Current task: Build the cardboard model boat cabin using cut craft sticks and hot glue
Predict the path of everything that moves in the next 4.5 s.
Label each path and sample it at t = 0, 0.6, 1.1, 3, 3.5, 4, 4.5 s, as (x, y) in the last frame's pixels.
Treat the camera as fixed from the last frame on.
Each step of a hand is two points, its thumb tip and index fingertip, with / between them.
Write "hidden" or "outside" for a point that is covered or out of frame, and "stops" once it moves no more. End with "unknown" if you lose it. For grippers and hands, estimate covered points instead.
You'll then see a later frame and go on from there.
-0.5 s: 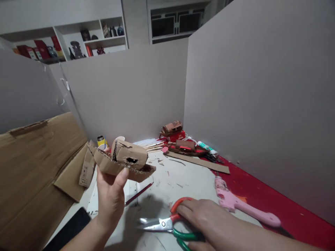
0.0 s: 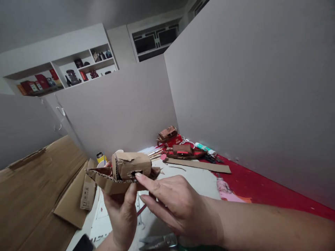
unpainted cardboard model boat: (125, 174) (123, 175) (124, 175) (137, 176) (138, 179) (137, 177) (130, 175)
left hand: (132, 180)/(113, 166) (133, 181)/(116, 167) (137, 184)/(113, 165) (141, 183)/(125, 161) (148, 183)/(131, 160) (151, 185)/(133, 164) (146, 183)/(123, 165)
right hand: (145, 198)/(134, 178) (144, 203)/(135, 178) (146, 201)/(133, 183) (162, 183)/(157, 190) (152, 180)/(161, 191) (153, 185)/(161, 195) (148, 176)/(145, 182)

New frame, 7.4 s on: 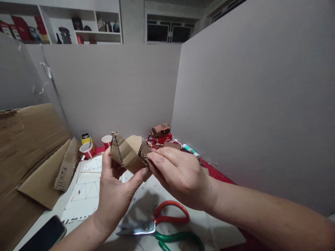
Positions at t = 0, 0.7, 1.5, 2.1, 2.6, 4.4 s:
unpainted cardboard model boat: (131, 153) (129, 164) (135, 157) (130, 157) (134, 156) hidden
left hand: (146, 167)/(122, 146) (143, 175)/(109, 153) (143, 164)/(127, 141) (145, 169)/(119, 147) (141, 163)/(126, 142) unknown
right hand: (151, 162)/(150, 167) (150, 170)/(160, 174) (156, 167)/(150, 165) (152, 167)/(151, 178) (155, 161)/(151, 166) (154, 172)/(162, 170)

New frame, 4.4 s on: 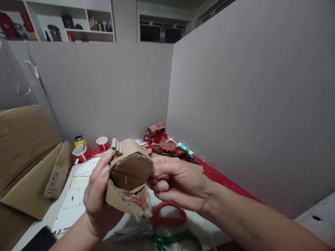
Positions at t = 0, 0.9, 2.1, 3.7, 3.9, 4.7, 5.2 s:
unpainted cardboard model boat: hidden (134, 165) (126, 156) hidden (123, 175) (129, 159) (130, 161)
right hand: (148, 175)/(157, 172) (151, 168)/(151, 176) (146, 162)/(142, 160) (152, 179)/(162, 185) (151, 173)/(159, 187) (151, 170)/(146, 173) (152, 173)/(146, 172)

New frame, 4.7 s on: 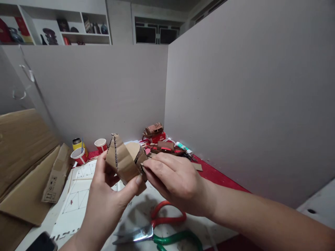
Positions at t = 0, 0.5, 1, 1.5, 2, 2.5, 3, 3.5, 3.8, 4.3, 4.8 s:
unpainted cardboard model boat: (127, 160) (127, 162) (126, 165) (120, 157) (134, 165) (137, 166) (140, 167) (139, 166) (139, 167) (143, 170) (146, 170)
left hand: (142, 172)/(120, 148) (145, 175)/(121, 149) (139, 181)/(108, 154) (121, 159)/(110, 140) (133, 164)/(121, 143) (145, 174)/(128, 151) (146, 175)/(130, 151) (147, 176)/(129, 152) (151, 178)/(130, 154) (146, 173)/(130, 149) (149, 171)/(133, 149)
right hand: (148, 170)/(144, 173) (150, 173)/(143, 172) (143, 169)/(145, 172) (139, 229)/(148, 228) (167, 193)/(164, 200) (152, 169)/(157, 172) (156, 169)/(163, 171) (158, 171)/(161, 174) (158, 173)/(159, 175) (165, 167)/(161, 155) (161, 167)/(154, 150)

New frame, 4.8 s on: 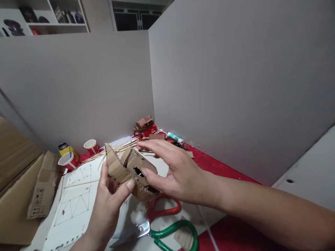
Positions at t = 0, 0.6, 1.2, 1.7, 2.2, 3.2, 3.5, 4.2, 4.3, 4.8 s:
unpainted cardboard model boat: (132, 172) (124, 169) (126, 171) (127, 171) (127, 173) (156, 186) (151, 174) (145, 181) (145, 181) (146, 176)
left hand: (134, 173)/(118, 150) (131, 173)/(111, 155) (129, 177)/(110, 158) (133, 178)/(111, 156) (135, 182)/(111, 157) (137, 218)/(125, 159) (131, 194)/(123, 153) (135, 196)/(134, 168) (135, 196)/(134, 168) (139, 190)/(133, 167)
right hand: (146, 167)/(136, 150) (144, 188)/(126, 178) (152, 200)/(131, 174) (142, 173)/(136, 150) (145, 172)/(136, 156) (170, 201)/(180, 154) (167, 194)/(158, 147) (163, 192)/(147, 161) (163, 192)/(147, 162) (164, 183)/(151, 158)

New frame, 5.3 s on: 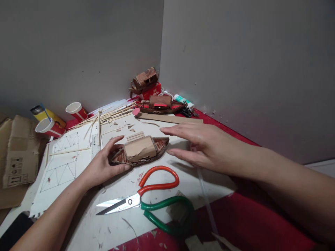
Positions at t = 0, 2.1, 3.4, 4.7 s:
scissors with red and green handles: (142, 200) (142, 200) (229, 161) (315, 103)
left hand: (130, 165)/(124, 137) (66, 187)/(76, 180) (82, 232)/(88, 225) (192, 222)/(174, 204)
right hand: (170, 150)/(156, 133) (194, 205)/(172, 192) (247, 224)/(209, 195) (273, 147)/(266, 149)

